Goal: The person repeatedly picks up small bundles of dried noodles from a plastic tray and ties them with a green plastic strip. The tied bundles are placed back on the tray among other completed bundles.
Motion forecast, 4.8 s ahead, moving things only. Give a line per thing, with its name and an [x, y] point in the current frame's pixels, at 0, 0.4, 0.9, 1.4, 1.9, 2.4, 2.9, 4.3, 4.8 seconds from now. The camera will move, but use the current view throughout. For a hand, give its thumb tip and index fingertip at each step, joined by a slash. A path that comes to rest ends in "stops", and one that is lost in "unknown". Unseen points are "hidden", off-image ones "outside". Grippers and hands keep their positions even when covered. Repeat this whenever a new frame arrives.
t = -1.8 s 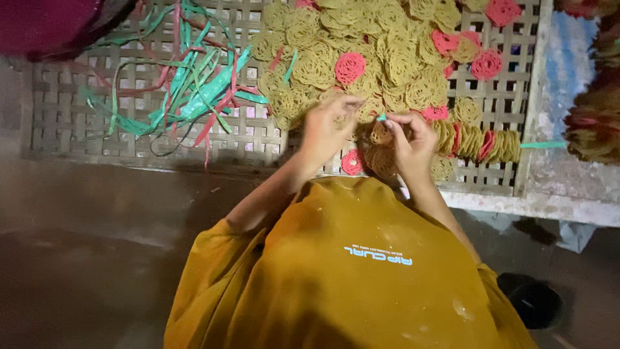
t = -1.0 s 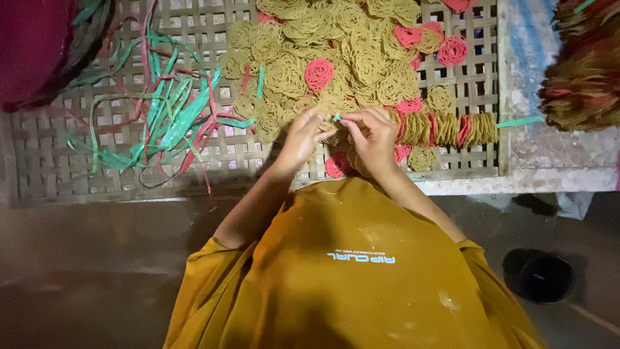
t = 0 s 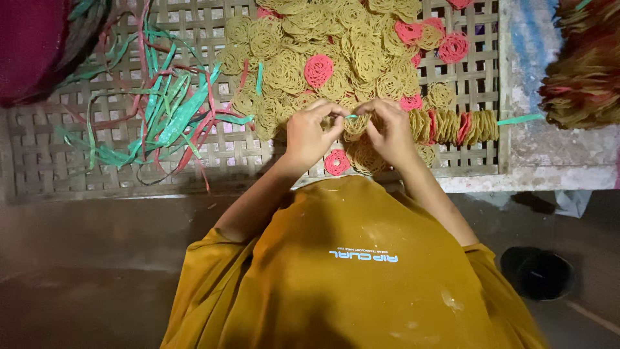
yellow dried noodle round: hidden [269, 103] [267, 104] [323, 112] [342, 111] [353, 121] hidden hidden hidden
yellow dried noodle round: [246, 103] [246, 103] [246, 103] [246, 103] [246, 103] [246, 103] [245, 90] [355, 112] hidden
left hand: [340, 119]/[345, 113] [344, 115]/[345, 106] [274, 108]/[258, 92] [320, 108]/[326, 97] [333, 116]/[341, 106] [347, 112]/[352, 104] [250, 97]/[235, 79] [344, 111]/[346, 104] [275, 131]/[269, 104]
right hand: [367, 122]/[362, 111] [355, 116]/[356, 112] [351, 114]/[350, 109] [341, 113]/[342, 109] [348, 114]/[347, 101] [355, 111]/[355, 102] [355, 110]/[353, 103] [375, 114]/[368, 98] [359, 111]/[358, 106]

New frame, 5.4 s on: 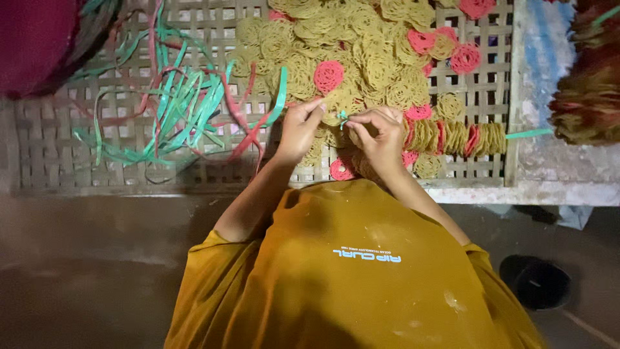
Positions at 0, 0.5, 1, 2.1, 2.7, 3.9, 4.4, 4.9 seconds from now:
stack of noodle rounds threaded on a green strip: [433, 136] [434, 136] [429, 137] [433, 135] [432, 137] [447, 136] [438, 135] [437, 135]
yellow dried noodle round: [335, 107] [346, 120] [357, 136] hidden hidden hidden hidden hidden
yellow dried noodle round: hidden hidden hidden [316, 77] [357, 109] hidden hidden hidden
yellow dried noodle round: hidden hidden hidden hidden hidden hidden [353, 14] [358, 39]
loose green plastic strip: [280, 95] [285, 87] [281, 118] [266, 118] stops
loose red plastic strip: [252, 136] [264, 128] [261, 108] [246, 90] stops
left hand: [324, 106]/[330, 99] [340, 122]/[346, 115] [347, 127]/[349, 109] [304, 72]/[311, 65] [340, 113]/[351, 99] [344, 30]/outside [334, 24]/[364, 5] [347, 30]/[353, 23]
right hand: [350, 124]/[353, 122] [348, 124]/[355, 107] [359, 120]/[359, 119] [371, 114]/[372, 109] [356, 116]/[363, 117] [394, 118]/[396, 115] [383, 112]/[384, 109] [380, 96]/[379, 96]

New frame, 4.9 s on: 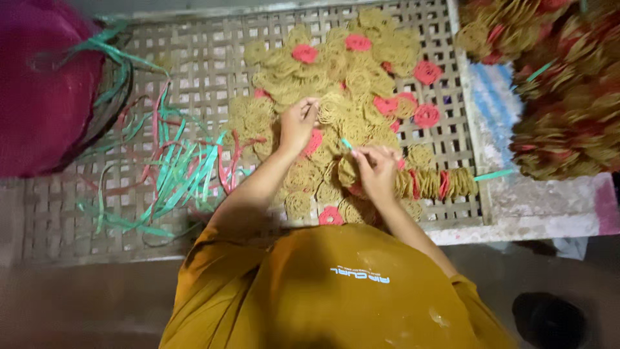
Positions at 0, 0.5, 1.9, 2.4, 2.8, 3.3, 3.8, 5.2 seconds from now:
yellow dried noodle round: [330, 109] [336, 152] hidden hidden hidden hidden hidden hidden
yellow dried noodle round: hidden hidden [315, 70] [324, 150] [338, 153] [338, 181] hidden hidden
left hand: [320, 102]/[325, 97] [327, 157]/[331, 149] [318, 73]/[317, 72] [324, 140]/[330, 131] [333, 153]/[342, 140] [336, 163]/[342, 157] [347, 168]/[352, 156] [342, 146]/[343, 120]
right hand: [354, 153]/[354, 153] [342, 159]/[348, 159] [355, 160]/[351, 153] [344, 150]/[346, 149] [342, 156]/[347, 156] [344, 164]/[353, 155] [346, 175]/[345, 172] [360, 152]/[360, 151]

